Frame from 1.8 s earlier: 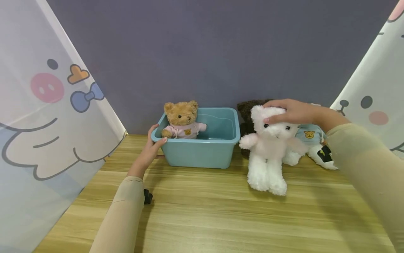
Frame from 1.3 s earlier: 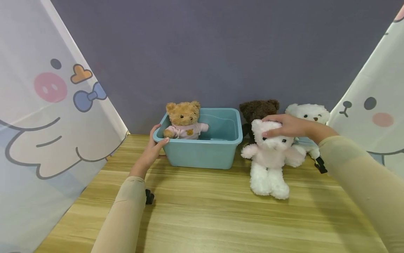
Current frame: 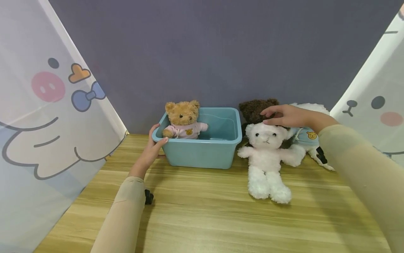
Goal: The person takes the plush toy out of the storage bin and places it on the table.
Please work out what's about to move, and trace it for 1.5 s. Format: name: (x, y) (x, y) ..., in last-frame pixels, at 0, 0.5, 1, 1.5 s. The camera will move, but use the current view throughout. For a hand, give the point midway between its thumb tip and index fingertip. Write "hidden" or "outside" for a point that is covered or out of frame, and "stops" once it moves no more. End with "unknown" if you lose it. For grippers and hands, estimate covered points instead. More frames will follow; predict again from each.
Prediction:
right hand: (264, 118) (261, 113) (245, 107) (224, 105)

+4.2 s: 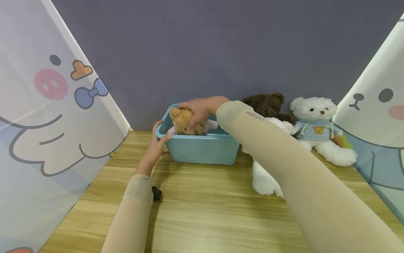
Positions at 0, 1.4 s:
tan teddy bear in pink hoodie: (189, 125) (211, 97)
right hand: (179, 120) (198, 68)

